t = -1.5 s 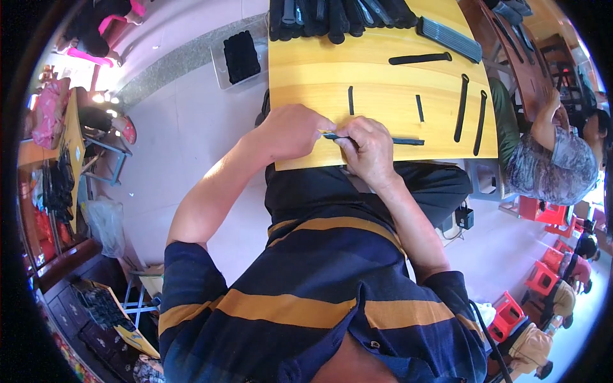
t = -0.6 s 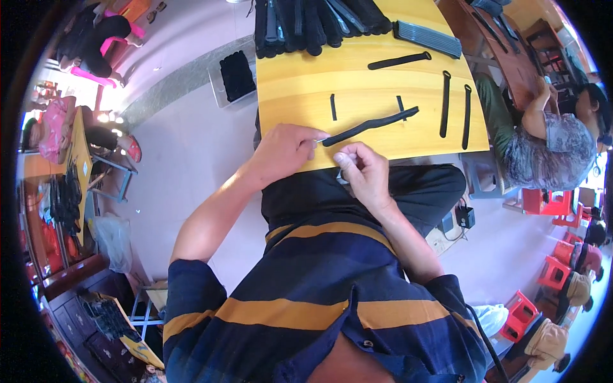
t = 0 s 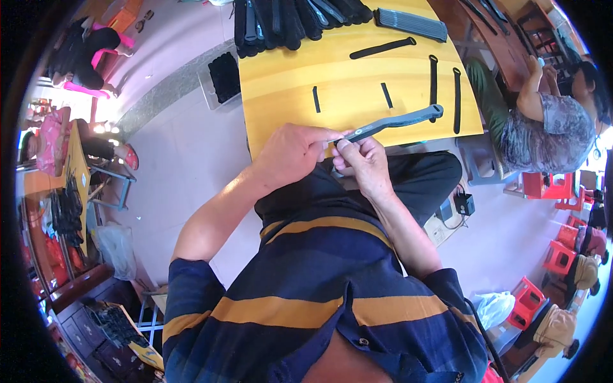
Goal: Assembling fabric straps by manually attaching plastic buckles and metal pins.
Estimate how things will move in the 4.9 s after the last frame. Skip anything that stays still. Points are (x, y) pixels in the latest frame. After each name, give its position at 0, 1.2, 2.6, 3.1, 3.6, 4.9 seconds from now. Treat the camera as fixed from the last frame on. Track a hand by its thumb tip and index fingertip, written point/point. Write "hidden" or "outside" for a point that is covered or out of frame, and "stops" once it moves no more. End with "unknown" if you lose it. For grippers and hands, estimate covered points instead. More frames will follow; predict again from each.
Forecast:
dark grey strap with logo: (393, 122) (392, 124) (397, 116) (385, 102) (382, 106) (380, 127)
yellow-handled screwdriver: (327, 141) (326, 143) hidden (330, 140) (327, 143) (311, 139)
left hand: (316, 140)/(341, 136) (321, 149)/(332, 132) (333, 141)/(343, 132) (324, 139)/(338, 134) (322, 142)/(336, 137) (304, 134)/(302, 136)
right hand: (341, 141)/(336, 139) (341, 141)/(337, 136) (349, 132)/(342, 129) (342, 139)/(332, 139) (340, 139)/(331, 136) (329, 142)/(330, 135)

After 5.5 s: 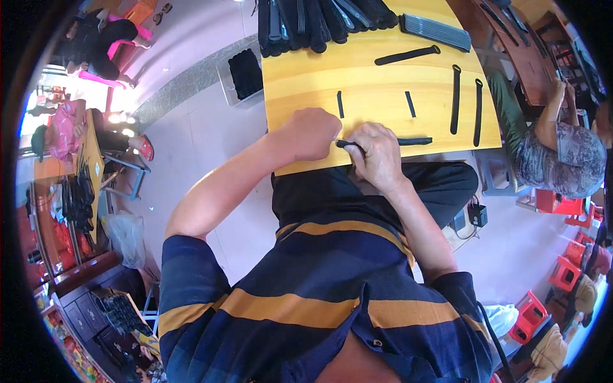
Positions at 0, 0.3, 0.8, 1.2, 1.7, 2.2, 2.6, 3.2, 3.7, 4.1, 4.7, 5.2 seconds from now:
dark grey strap with logo: (400, 142) (396, 141) (393, 142) (387, 119) (414, 131) (398, 117) (386, 126) (384, 122) (382, 124) (365, 145) (345, 142) (326, 134)
yellow-handled screwdriver: (333, 141) (332, 140) (330, 138) (328, 136) hidden hidden hidden (351, 166) (339, 171) (298, 177) hidden hidden
left hand: (328, 138)/(325, 140) (318, 142)/(320, 142) (319, 146)/(322, 146) (323, 140)/(339, 135) (351, 154)/(372, 142) (335, 160)/(351, 158) (343, 161)/(355, 157) (349, 168)/(361, 164) (354, 180)/(358, 167) (358, 218)/(348, 204) (346, 213)/(333, 213) (359, 196)/(344, 196)
right hand: (350, 146)/(352, 143) (341, 148)/(343, 143) (340, 148)/(342, 145) (355, 155)/(362, 144) (363, 148)/(360, 150) (354, 161)/(350, 158) (363, 158)/(348, 163) (366, 167)/(356, 176) (363, 169)/(352, 176) (361, 213)/(349, 221) (356, 211)/(357, 220) (359, 192)/(364, 194)

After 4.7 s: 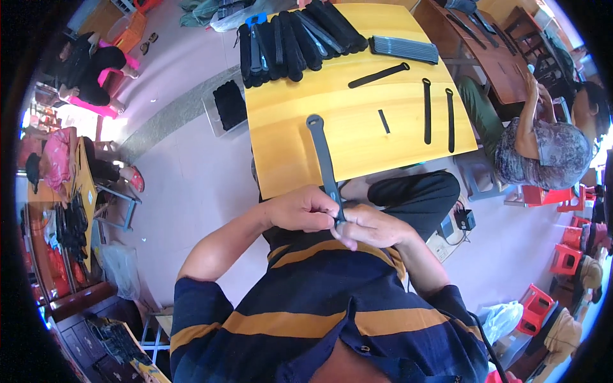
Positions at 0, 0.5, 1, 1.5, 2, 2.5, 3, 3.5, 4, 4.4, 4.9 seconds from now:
dark grey strap with logo: (325, 163) (307, 157) (408, 164) (453, 124) (364, 144) (367, 146) (368, 142) (365, 146) (363, 147) (378, 157) (368, 173)
yellow-handled screwdriver: hidden hidden (187, 191) (203, 161) (251, 128) (264, 116) (232, 140) (244, 106) (281, 146) (325, 194) (318, 202)
plain black strap: hidden hidden (242, 155) (240, 122) (303, 91) (317, 80) (294, 101) (296, 90) stops
left hand: (331, 228)/(319, 230) (342, 212)/(328, 213) (188, 163)/(185, 183) (221, 129)/(215, 146) (278, 89)/(281, 109) (290, 82)/(291, 96) (261, 117)/(255, 126) (262, 106)/(252, 115) (286, 122)/(281, 123) (358, 178)/(353, 189) (348, 176)/(348, 188)
right hand: (340, 226)/(342, 235) (342, 208)/(347, 210) (440, 187)/(441, 194) (447, 166)/(436, 171) (385, 180)/(373, 190) (380, 182)/(368, 191) (382, 179)/(370, 189) (379, 182)/(368, 192) (372, 184)/(361, 192) (346, 208)/(349, 208) (365, 196)/(372, 191)

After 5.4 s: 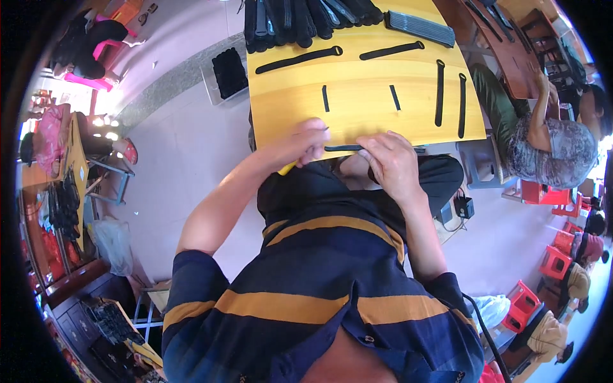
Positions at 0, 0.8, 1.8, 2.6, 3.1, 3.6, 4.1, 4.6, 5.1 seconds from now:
dark grey strap with logo: (362, 147) (365, 132) (383, 135) (384, 136) (384, 136) (384, 135) stops
yellow-handled screwdriver: (293, 163) (304, 130) (313, 138) stops
left hand: (329, 138)/(328, 147) (293, 135)/(300, 126) (303, 144)/(310, 137) (301, 145)/(309, 137) (300, 146)/(311, 138) (301, 145)/(310, 139) (299, 141)/(303, 141) (299, 140)/(304, 141) (308, 139)/(309, 140)
right hand: (363, 153)/(362, 142) (334, 138)/(334, 125) (332, 141)/(335, 135) stops

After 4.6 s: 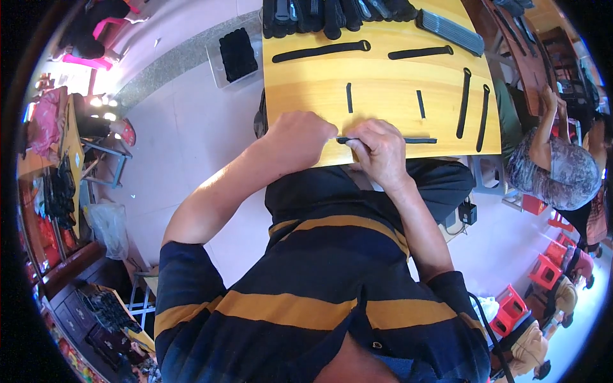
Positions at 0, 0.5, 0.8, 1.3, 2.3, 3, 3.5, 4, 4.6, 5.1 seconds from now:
dark grey strap with logo: (406, 141) (404, 139) (407, 131) (420, 101) (404, 100) (401, 104) (436, 125) (441, 141) (415, 125) (384, 129)
yellow-handled screwdriver: (336, 137) (334, 137) (333, 137) (356, 115) hidden (330, 114) (360, 138) hidden hidden hidden
left hand: (316, 139)/(321, 140) (326, 138)/(327, 139) (326, 138)/(336, 134) (345, 120)/(356, 113) (323, 122)/(341, 110) (323, 117)/(336, 108) (347, 143)/(368, 130) (352, 160)/(382, 146) (328, 181)/(363, 168) (321, 185)/(349, 165)
right hand: (351, 141)/(355, 137) (349, 140)/(351, 137) (354, 138)/(356, 131) (426, 180)/(393, 181) (298, 287)/(280, 272) (529, 321)/(517, 350) (384, 154)/(374, 146) (379, 151)/(365, 156) (362, 175)/(357, 183) (350, 167)/(344, 175)

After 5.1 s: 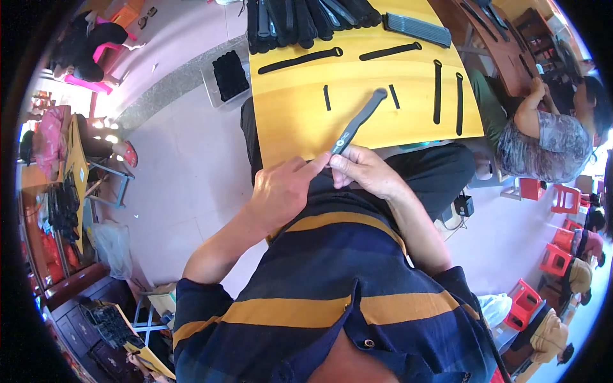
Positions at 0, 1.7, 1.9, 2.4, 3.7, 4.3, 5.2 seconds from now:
dark grey strap with logo: (358, 121) (341, 107) (346, 107) (318, 110) (318, 227) (368, 112) (285, 6)
yellow-handled screwdriver: hidden hidden hidden hidden (150, 206) (116, 198) (188, 222)
plain black strap: hidden hidden hidden hidden (171, 218) (86, 197) (182, 189)
left hand: (306, 177)/(329, 155) (318, 172)/(339, 164) (329, 172)/(342, 157) (335, 183)/(324, 178) (92, 209)/(106, 212) (95, 201)/(101, 210) (164, 214)/(172, 215)
right hand: (331, 159)/(328, 169) (342, 167)/(339, 173) (347, 161)/(342, 174) (337, 180)/(339, 194) (397, 243)/(414, 231) (412, 172)/(428, 190) (325, 12)/(339, 21)

